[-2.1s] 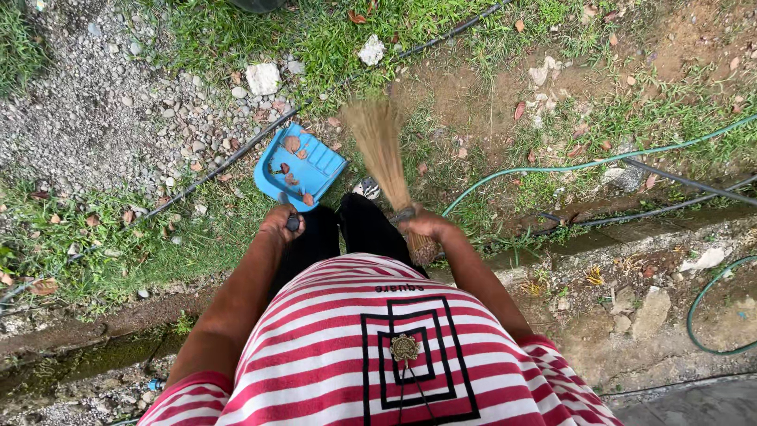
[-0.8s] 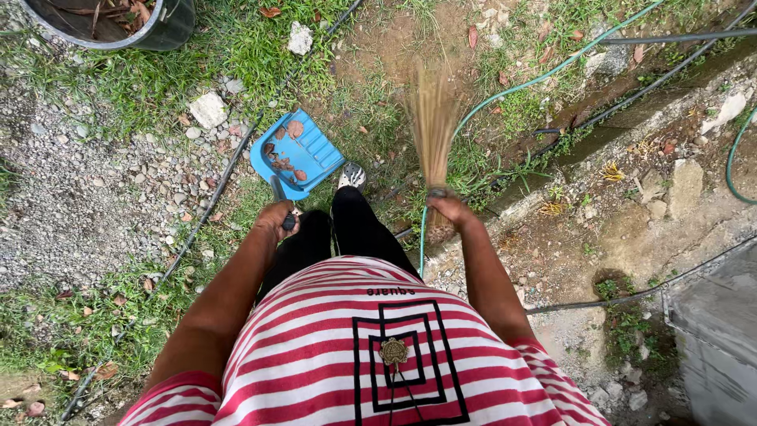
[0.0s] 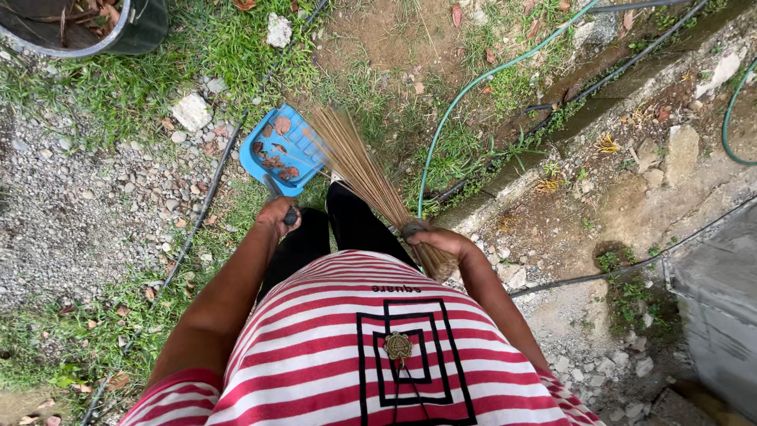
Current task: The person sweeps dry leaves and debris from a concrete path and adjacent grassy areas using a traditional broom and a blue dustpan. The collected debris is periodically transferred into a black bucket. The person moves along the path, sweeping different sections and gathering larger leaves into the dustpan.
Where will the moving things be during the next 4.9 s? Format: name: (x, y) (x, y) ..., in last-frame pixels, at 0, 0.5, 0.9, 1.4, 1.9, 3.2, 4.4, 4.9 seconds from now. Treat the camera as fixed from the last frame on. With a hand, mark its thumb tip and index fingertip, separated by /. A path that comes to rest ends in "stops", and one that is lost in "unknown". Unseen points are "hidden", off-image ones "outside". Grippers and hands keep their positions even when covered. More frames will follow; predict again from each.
stick broom: (373, 183) (444, 120) (444, 84) (577, 76) (520, 3) outside outside outside
blue long-handled dustpan: (282, 154) (298, 150) (334, 96) outside outside outside outside outside
pile of dry brown leaves: (273, 151) (289, 150) (326, 93) outside outside outside outside outside
left hand: (297, 201)/(293, 203) (292, 202)/(291, 205) (312, 155)/(309, 155) (371, 71)/(367, 74) (414, 28)/(411, 32) (483, 25)/(476, 31) (477, 32)/(474, 38) (478, 34)/(477, 37)
right hand: (413, 241)/(409, 224) (428, 169)/(432, 159) (483, 177)/(479, 151) (541, 120)/(543, 121) (557, 80)/(530, 85) (658, 44)/(642, 42) (643, 26)/(621, 27) (615, 35)/(601, 32)

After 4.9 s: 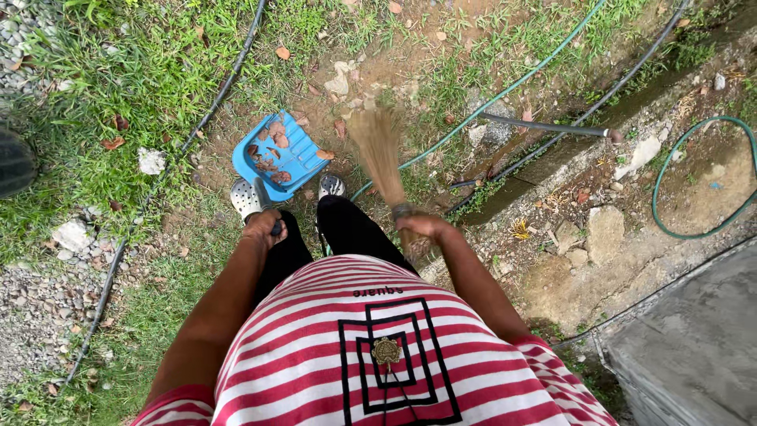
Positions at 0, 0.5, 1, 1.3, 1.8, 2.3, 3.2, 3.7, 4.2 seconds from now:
stick broom: (386, 172) (391, 112) (324, 163) (353, 55) (276, 146) (233, 182) (85, 246) (52, 204) (34, 232)
blue long-handled dustpan: (277, 160) (269, 166) (229, 185) (226, 181) (216, 197) (165, 253) (74, 306) stops
pile of dry brown leaves: (267, 154) (261, 162) (225, 187) (217, 185) (208, 200) (157, 260) (67, 312) stops
left hand: (281, 212)/(280, 215) (250, 225)/(247, 227) (245, 231)/(244, 232) (245, 226)/(247, 228) (234, 249)/(236, 248) (200, 294)/(200, 294) (121, 333)/(123, 331) (119, 324)/(120, 321) (121, 326)/(125, 321)
right hand: (395, 228)/(402, 208) (437, 172)/(430, 142) (401, 183)/(390, 168) (380, 119)/(384, 104) (357, 167)/(344, 130) (270, 220)/(272, 192) (142, 239)/(131, 207) (113, 238)/(115, 199) (111, 242)/(97, 208)

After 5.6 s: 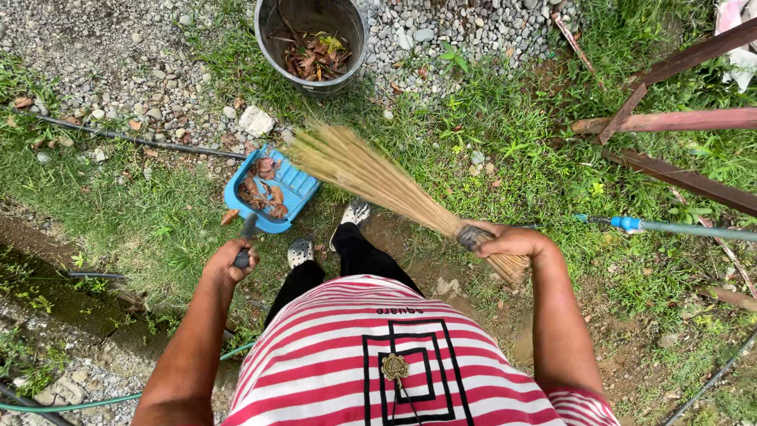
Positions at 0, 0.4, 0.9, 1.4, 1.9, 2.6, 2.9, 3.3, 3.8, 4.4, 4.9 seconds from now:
stick broom: (402, 195) (489, 102) (484, 111) (523, 142) (556, 78) outside outside (475, 30) (512, 108) (476, 153) (454, 154)
blue long-handled dustpan: (270, 192) (296, 165) (338, 138) (369, 136) (455, 49) outside outside outside (466, 3) (384, 5) (328, 9)
pile of dry brown leaves: (261, 189) (289, 159) (330, 136) (362, 133) (447, 44) outside outside outside outside (376, 5) (312, 54)
left hand: (251, 242)/(250, 240) (260, 253)/(259, 254) (333, 180)/(330, 182) (356, 174)/(356, 176) (410, 97)/(407, 100) (408, 20)/(407, 26) (411, 21)/(410, 27) (417, 36)/(415, 39) (423, 81)/(420, 85) (359, 196)/(342, 182) (321, 207)/(294, 171)
right hand: (481, 255)/(462, 220) (487, 158)/(490, 139) (503, 178)/(501, 151) (542, 215)/(543, 183) (563, 147)/(568, 127) (518, 53)/(516, 38) (578, 54)/(573, 34) (495, 94)/(504, 70) (540, 198)/(549, 161) (525, 260)/(526, 215) (512, 246)/(513, 200)

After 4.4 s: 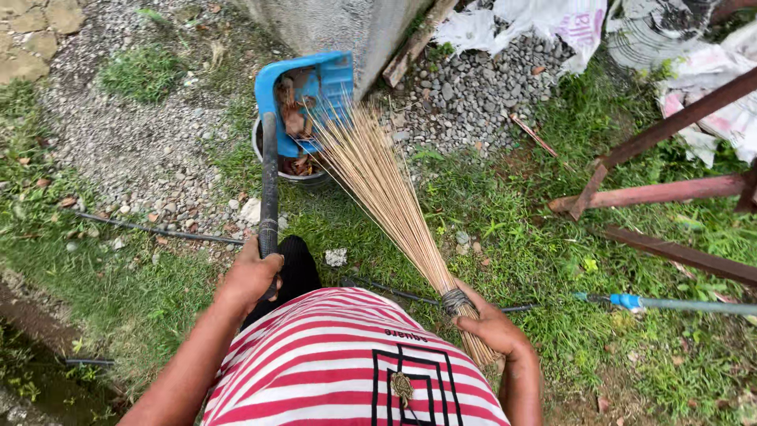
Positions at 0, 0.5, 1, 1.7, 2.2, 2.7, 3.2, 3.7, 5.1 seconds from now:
stick broom: (400, 219) (380, 220) (431, 195) (361, 137) (359, 145) (371, 172) (412, 373) outside outside
blue long-handled dustpan: (299, 109) (261, 114) (242, 74) (188, 32) (216, 82) (259, 104) (370, 224) (472, 367) outside
black bucket: (292, 156) (292, 156) (292, 156) (292, 156) (305, 140) (301, 177) (337, 314) (423, 423) outside
pile of dry brown leaves: (292, 109) (299, 153) (299, 153) (299, 153) (302, 145) (304, 191) (348, 327) outside outside
left hand: (284, 256)/(272, 244) (255, 268)/(233, 236) (216, 221)/(212, 208) (149, 149)/(162, 148) (150, 160)/(167, 168) (160, 186)/(181, 190) (257, 252)/(262, 257) (368, 337)/(370, 341) outside
right hand: (453, 320)/(455, 275) (437, 304)/(440, 261) (454, 290)/(470, 269) (316, 168)/(317, 172) (311, 162)/(310, 165) (323, 193)/(317, 194) (374, 362)/(367, 356) outside outside

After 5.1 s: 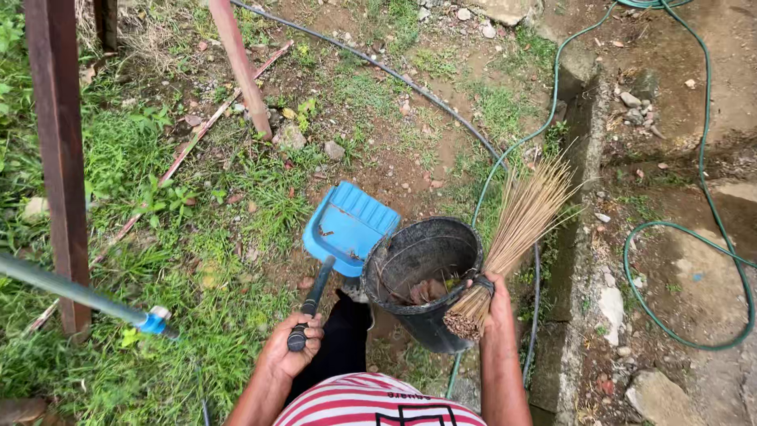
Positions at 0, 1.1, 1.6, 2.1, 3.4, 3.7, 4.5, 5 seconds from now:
stick broom: (509, 246) outside outside outside outside outside outside outside
blue long-handled dustpan: (348, 232) outside outside outside outside outside outside outside
black bucket: (426, 278) (449, 13) outside outside outside outside outside outside
pile of dry brown leaves: (427, 290) (445, 21) outside outside outside outside outside outside
left hand: (307, 317)/(316, 317) (387, 22)/(390, 26) outside outside outside outside outside outside
right hand: (490, 271)/(480, 272) outside outside outside outside outside outside outside

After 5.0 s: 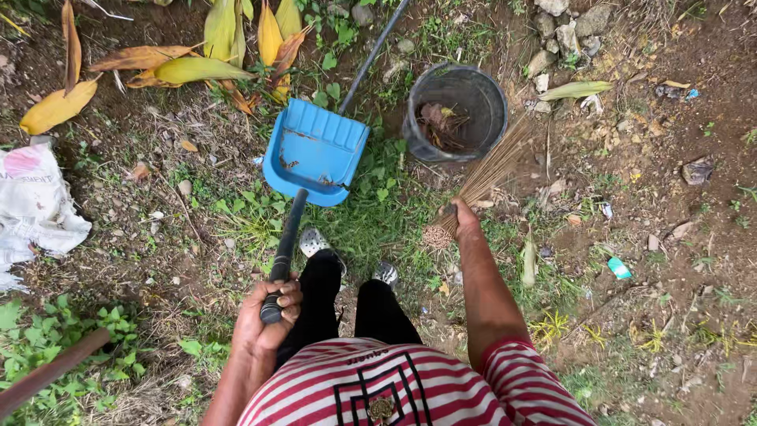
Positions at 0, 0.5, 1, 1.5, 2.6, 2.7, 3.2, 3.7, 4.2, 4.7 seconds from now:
stick broom: (479, 183) (509, 123) (358, 48) (279, 51) outside outside outside outside outside (178, 13)
blue long-handled dustpan: (313, 156) (212, 138) (141, 136) (148, 118) (128, 121) (128, 121) (125, 126) (124, 124) (122, 128) (120, 133)
pile of long yellow-green leaves: (225, 53) (225, 53) (225, 53) (225, 53) (225, 53) (225, 53) outside (129, 27) (110, 28) (92, 60)
left hand: (277, 289)/(292, 279) (198, 252)/(212, 247) (160, 208)/(165, 210) (159, 154)/(167, 156) (132, 152)/(140, 155) (131, 155)/(142, 159) (136, 163)/(145, 164) (140, 161)/(148, 164) stops
right hand: (451, 201)/(447, 203) (445, 200)/(447, 199) (374, 111)/(392, 83) (316, 103)/(324, 66) outside outside outside (263, 19)/outside outside (229, 35)/outside

